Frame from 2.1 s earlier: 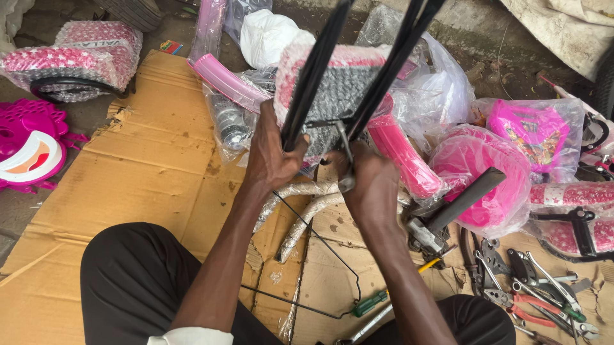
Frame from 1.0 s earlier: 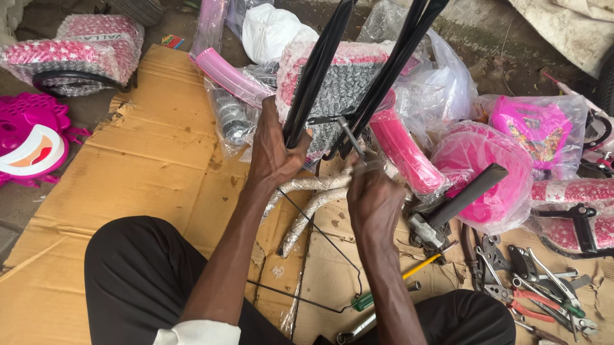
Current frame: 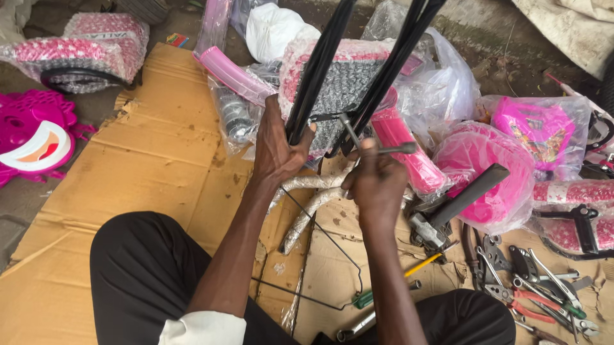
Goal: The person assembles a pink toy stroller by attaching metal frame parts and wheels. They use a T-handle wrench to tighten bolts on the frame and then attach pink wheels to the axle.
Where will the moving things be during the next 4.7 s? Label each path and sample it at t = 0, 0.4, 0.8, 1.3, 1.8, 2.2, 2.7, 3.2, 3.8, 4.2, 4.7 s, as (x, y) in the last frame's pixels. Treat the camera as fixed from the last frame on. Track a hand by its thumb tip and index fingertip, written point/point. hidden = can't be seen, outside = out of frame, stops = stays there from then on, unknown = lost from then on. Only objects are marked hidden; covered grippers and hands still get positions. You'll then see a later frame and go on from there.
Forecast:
pink bubble-wrapped seat with black frame: (338, 84) (333, 88) (336, 87) (336, 91) (337, 88) (336, 94) (340, 93) (340, 91) (347, 91) (339, 89) (344, 97)
Y-shaped socket wrench: (366, 150) (355, 174) (361, 155) (353, 160) (363, 154) (356, 160) (350, 165) (347, 167) (346, 160) (351, 175) (337, 171)
left hand: (310, 130)/(274, 97) (306, 130)/(277, 100) (305, 130)/(279, 102) (307, 132)/(278, 102) (306, 134)/(279, 101) (308, 140)/(269, 98) (309, 135)/(275, 100) (307, 135)/(284, 107) stops
right hand: (369, 149)/(353, 163) (358, 159)/(346, 158) (357, 153)/(362, 140) (358, 140)/(349, 138) (356, 148)/(360, 137) (353, 145)/(355, 145) (358, 144)/(350, 147) (347, 142)/(357, 151) (359, 136)/(347, 146) (335, 147)/(326, 162) (324, 140)/(312, 160)

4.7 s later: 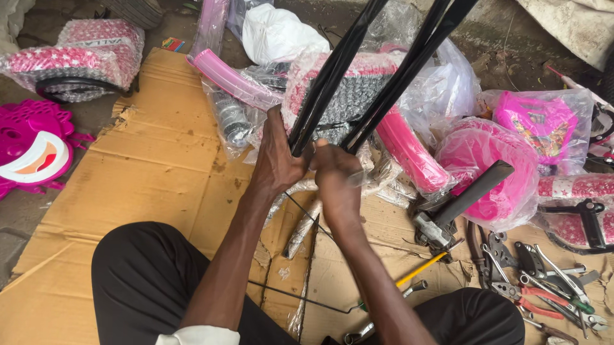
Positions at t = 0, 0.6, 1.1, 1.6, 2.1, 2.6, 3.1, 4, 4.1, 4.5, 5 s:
pink bubble-wrapped seat with black frame: (345, 96) (333, 90) (335, 90) (329, 87) (337, 92) (342, 90) (340, 93) (335, 90) (339, 96) (333, 86) (320, 81)
Y-shaped socket wrench: (341, 172) (359, 166) (349, 163) (340, 161) (315, 188) (312, 181) (359, 177) (347, 163) (356, 163) (330, 165) (347, 248)
left hand: (312, 141)/(284, 107) (305, 135)/(275, 97) (306, 139)/(275, 104) (305, 133)/(277, 104) (305, 140)/(283, 108) (309, 135)/(283, 106) (307, 139)/(278, 105) (303, 142)/(279, 107) (304, 140)/(279, 103) (312, 136)/(267, 93) (303, 119)/(274, 94)
right hand: (326, 141)/(315, 162) (349, 145)/(352, 161) (345, 137)/(353, 156) (356, 137)/(340, 152) (309, 149)/(321, 158) (310, 142)/(312, 159) (345, 147)/(332, 171) (345, 132)/(348, 150) (355, 128)/(344, 155) (347, 128)/(353, 144) (348, 249)/(348, 225)

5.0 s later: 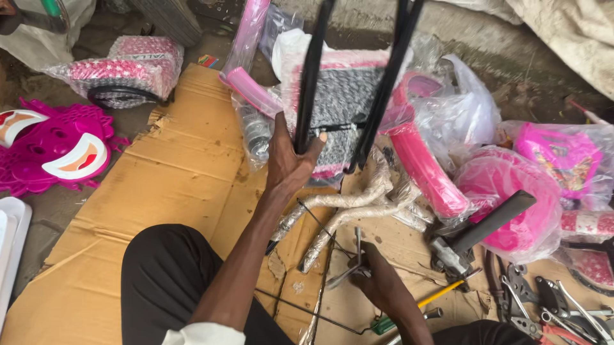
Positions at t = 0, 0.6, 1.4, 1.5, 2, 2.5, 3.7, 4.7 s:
pink bubble-wrapped seat with black frame: (341, 103) (323, 139) (88, 69) (82, 75) (130, 59) (185, 55) (208, 52) (217, 79)
wrapped curved pink mudguard: (248, 34) (248, 34) (248, 34) (248, 34) (248, 34) (248, 34) (243, 9) (455, 148)
grey bottle in plastic wrap: (257, 134) (257, 134) (257, 134) (257, 134) (257, 134) (257, 134) (257, 134) (266, 112)
left hand: (323, 138)/(297, 113) (318, 172)/(334, 161) (93, 104)/(126, 93) (68, 86)/(113, 79) (154, 106)/(171, 106) (115, 66)/(130, 81) (230, 125)/(180, 100) (283, 138)/(246, 123)
right hand: (357, 267)/(359, 243) (434, 243)/(395, 233) (202, 167)/(195, 156) (188, 158)/(188, 153) (191, 211)/(195, 191) (183, 144)/(183, 149) (274, 88)/(276, 83) (496, 205)/(499, 208)

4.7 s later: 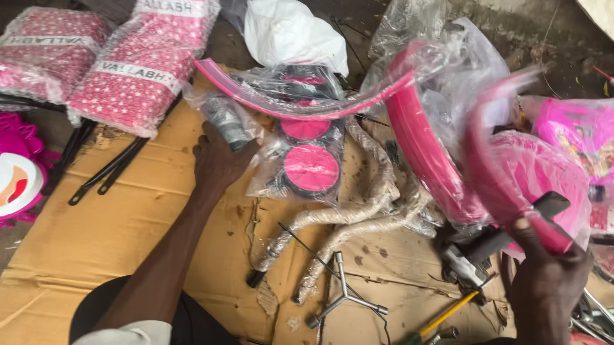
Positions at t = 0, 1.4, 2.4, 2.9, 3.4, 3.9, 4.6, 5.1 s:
wrapped curved pink mudguard: (485, 163) (284, 183) stops
grey bottle in plastic wrap: (228, 123) (228, 143) (232, 131) (238, 142) stops
clear plastic parts bag: (302, 149) (312, 169) (425, 193) (316, 214) (335, 215) (366, 157) (337, 210) (334, 219)
small pink wheel with black tyre: (311, 168) (319, 184) (410, 210) (348, 196) (356, 199) (359, 147) (341, 257) (339, 260)
small pink wheel with black tyre: (305, 123) (311, 145) (345, 172) (274, 213) (280, 211) (292, 194) (309, 172) (311, 168)
left hand: (257, 145)/(208, 128) (237, 147)/(220, 142) (267, 165)/(236, 133) (271, 158)/(269, 161) (337, 231)/(326, 198) (346, 186)/(339, 190) (341, 184)/(343, 181) (343, 180)/(341, 189)
right hand: (525, 222)/(527, 222) (347, 163)/(355, 171) (473, 99)/(463, 93) (428, 182)/(423, 190) (391, 219)/(388, 224) (401, 142)/(400, 160) (343, 193)/(341, 176) (351, 185)/(348, 184)

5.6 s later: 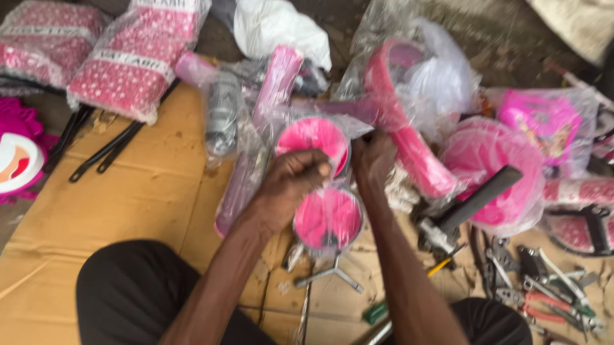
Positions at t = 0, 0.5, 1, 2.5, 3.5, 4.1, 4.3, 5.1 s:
clear plastic parts bag: (321, 177) (305, 178) (309, 160) (324, 189) (328, 210) (361, 205) (396, 193) (384, 208)
small pink wheel with black tyre: (327, 219) (318, 214) (306, 182) (397, 229) (387, 234) stops
small pink wheel with black tyre: (313, 146) (290, 147) (313, 133) (365, 176) (389, 217) (415, 210) stops
left hand: (322, 169)/(324, 165) (296, 149)/(295, 148) (283, 103)/(287, 112) (319, 122)/(321, 137) (291, 271)/(283, 243) (286, 258)/(301, 230) (323, 228)/(326, 209) (409, 212)/(408, 195)
right hand: (358, 131)/(362, 136) (353, 163)/(340, 152) (336, 189)/(340, 194) (413, 232)/(410, 220) (391, 188)/(383, 156) (419, 191)/(409, 170) (465, 202)/(458, 191) (403, 224)/(405, 204)

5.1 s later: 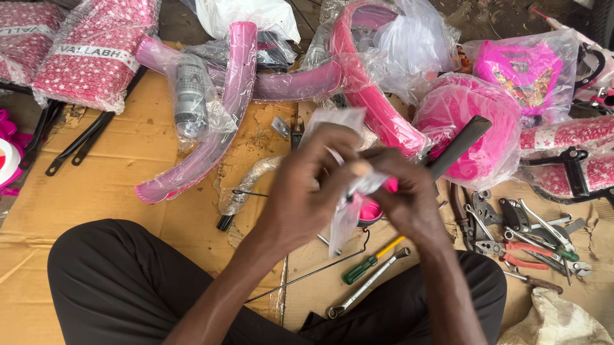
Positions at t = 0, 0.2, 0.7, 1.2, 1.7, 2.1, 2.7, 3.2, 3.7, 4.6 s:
clear plastic parts bag: (350, 177) (368, 152) (354, 162) (441, 97) (476, 35) (430, 18) stops
black metal wheel bracket: (296, 139) (296, 139) (296, 139) (296, 139) (296, 139) (296, 139) (296, 139) (296, 139) (251, 181) (222, 180)
black metal wheel bracket: hidden hidden hidden hidden (306, 157) (318, 172) (259, 209) (264, 206) (258, 214) (219, 219)
plastic-wrapped handlebar: (267, 166) (267, 166) (267, 166) (267, 166) (267, 166) (267, 166) (267, 166) (267, 166) (282, 149) (271, 150)
left hand: (350, 172)/(348, 156) (292, 171)/(300, 154) (344, 196)/(336, 167) (351, 113)/(345, 93) (293, 152)/(293, 147) (316, 200)/(305, 189) (228, 146)/(228, 160) (260, 179)/(221, 155) (273, 182)/(265, 155) (276, 175)/(265, 163)
right hand: (355, 188)/(354, 168) (396, 159)/(395, 142) (401, 144)/(396, 131) (495, 75)/(491, 82) (521, 8)/(519, 20) (381, 118)/(368, 103) (310, 138)/(310, 132) (310, 110)/(309, 106) (309, 120)/(312, 120) (349, 161)/(331, 154)

